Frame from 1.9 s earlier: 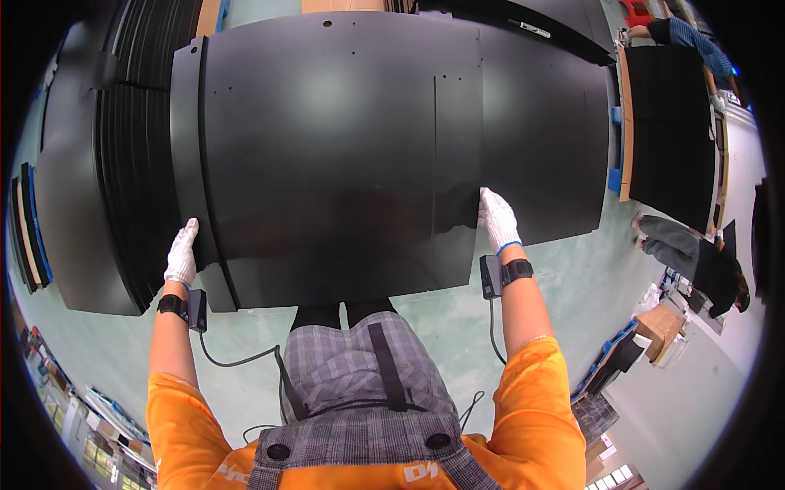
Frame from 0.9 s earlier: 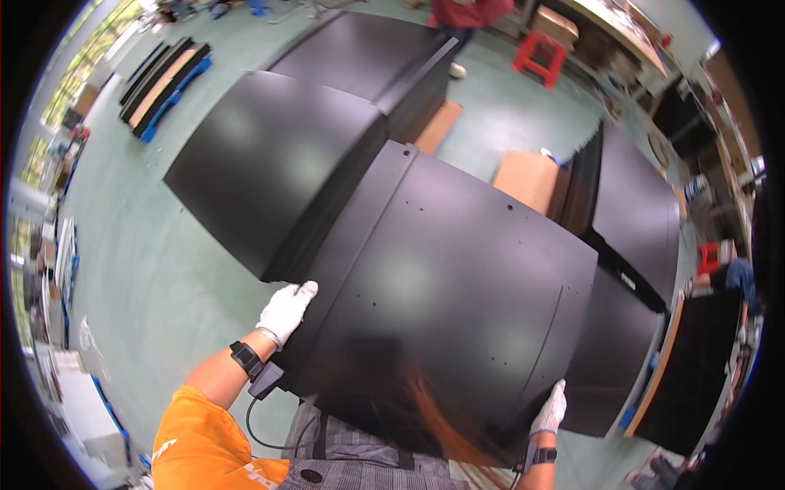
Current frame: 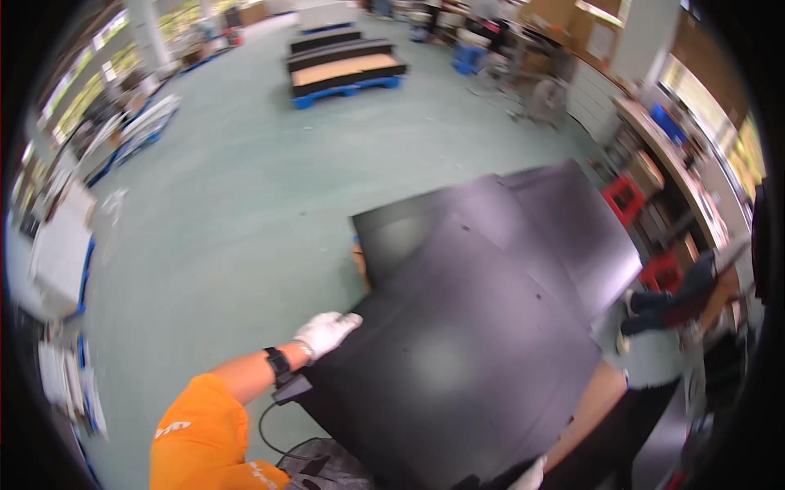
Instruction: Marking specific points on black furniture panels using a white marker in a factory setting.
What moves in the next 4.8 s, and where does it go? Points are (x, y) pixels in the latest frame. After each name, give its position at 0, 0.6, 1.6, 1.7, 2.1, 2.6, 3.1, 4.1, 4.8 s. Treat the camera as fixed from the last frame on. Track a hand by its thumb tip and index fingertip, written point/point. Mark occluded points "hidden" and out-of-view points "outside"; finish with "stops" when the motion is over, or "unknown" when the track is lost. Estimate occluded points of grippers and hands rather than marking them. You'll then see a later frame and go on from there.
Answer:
large black panel with drilled holes: (454, 361) (467, 288) (468, 283) (470, 292) (479, 283) (462, 294) (476, 286) (467, 283) (461, 271)
left hand: (358, 316)/(343, 329) (391, 231)/(376, 241) (395, 203)/(393, 203) (398, 206)/(395, 206) (394, 198)/(397, 195) (389, 201)/(392, 202) (403, 210)/(390, 212) (412, 234)/(400, 214) (366, 248)/(357, 235)
right hand: (544, 454)/(528, 454) (523, 404)/(513, 409) (500, 374)/(499, 386) (497, 378)/(497, 389) (495, 368)/(500, 382) (497, 375)/(504, 390) (496, 385)/(507, 392) (505, 396)/(517, 400) (533, 268)/(544, 260)

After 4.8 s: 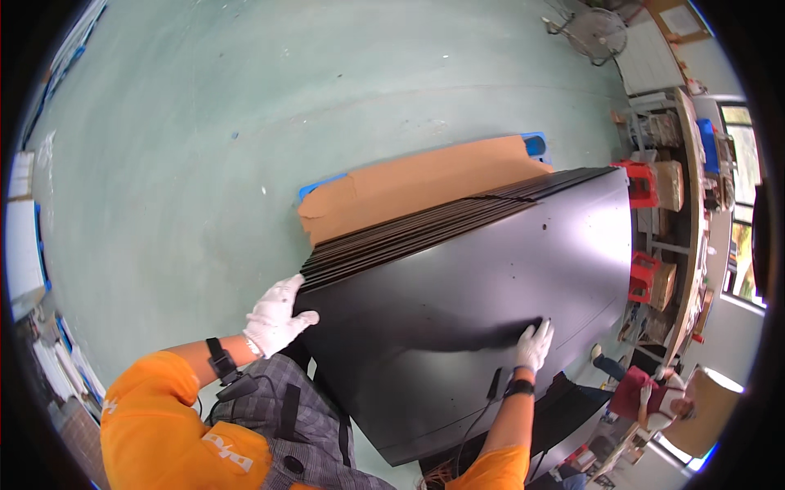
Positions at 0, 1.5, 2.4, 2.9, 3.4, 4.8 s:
large black panel with drilled holes: (448, 328) (437, 334) (432, 345) (441, 338) stops
left hand: (315, 318)/(300, 279) (322, 306)/(308, 256) (352, 407)/(372, 386) (353, 402)/(378, 387) (336, 405)/(360, 385) (478, 456)/(481, 441)
right hand: (531, 329)/(548, 321) (502, 314)/(524, 310) (362, 476)/(362, 463) (393, 485)/(388, 476) (460, 479)/(460, 477) (506, 471)/(503, 473)

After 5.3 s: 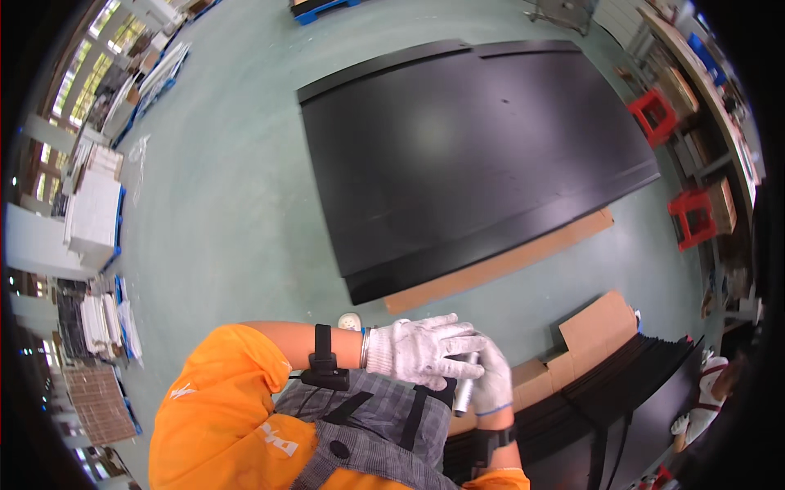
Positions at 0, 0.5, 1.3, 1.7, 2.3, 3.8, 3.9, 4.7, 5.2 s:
white marker pen with black end: (466, 385) (309, 282) (362, 222) (481, 220) (544, 216) (541, 218) (539, 214) (539, 210) (540, 220)
left hand: (446, 381)/(482, 366) (263, 292)/(263, 270) (333, 184)/(335, 186) (319, 132)/(315, 136) (432, 80)/(437, 78) (421, 86)/(429, 83) stops
right hand: (476, 350)/(468, 345) (261, 291)/(266, 286) (341, 150)/(337, 163) (451, 86)/(440, 94) (537, 128)/(532, 138) (543, 134)/(542, 141) (542, 130)/(541, 137) (540, 129)/(540, 135) (547, 137)/(544, 143)

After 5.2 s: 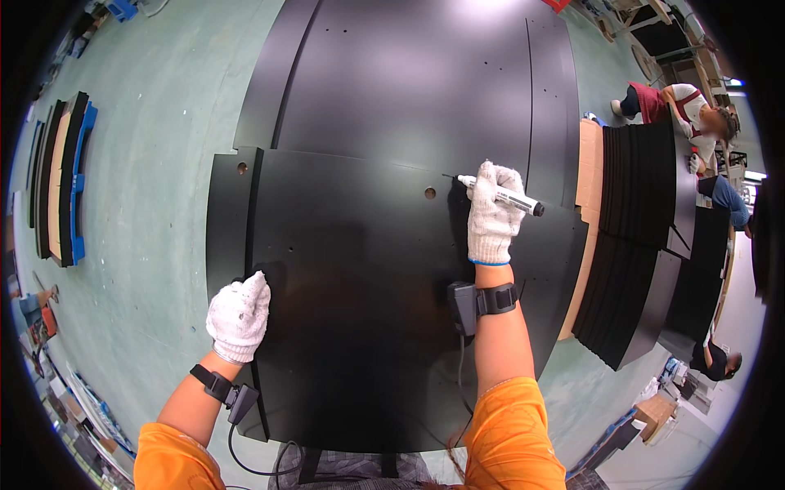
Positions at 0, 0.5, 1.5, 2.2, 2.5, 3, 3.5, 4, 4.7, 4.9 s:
white marker pen with black end: (500, 195) (503, 194) (320, 170) (318, 163) (316, 162) (315, 164) (307, 165) (303, 166) (318, 162) (316, 161)
right hand: (486, 165)/(486, 174) (484, 165)/(484, 174) (294, 151)/(301, 155) (287, 146)/(296, 151) (285, 146)/(295, 151) (282, 149)/(292, 153) (276, 151)/(285, 153) (272, 151)/(281, 153) (285, 146)/(295, 150) (287, 142)/(295, 148)

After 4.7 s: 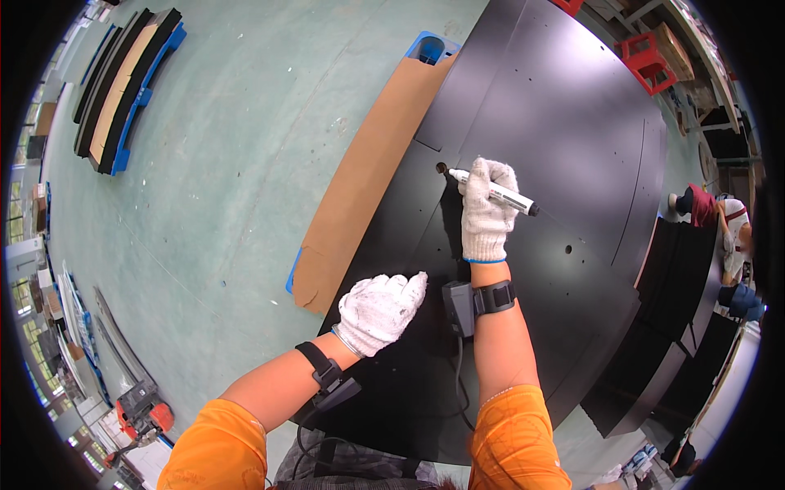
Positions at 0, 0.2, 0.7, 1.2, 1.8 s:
white marker pen with black end: (493, 191) (493, 190) (491, 190) (485, 193) (463, 369)
left hand: (413, 293)/(418, 280) (412, 293)/(417, 279) (411, 289)/(416, 279) (401, 279)/(405, 267) (378, 253)/(379, 232)
right hand: (469, 164)/(472, 170) (474, 162)/(474, 169) (466, 161)/(468, 166) (471, 165)/(463, 176) (460, 353)/(448, 350)

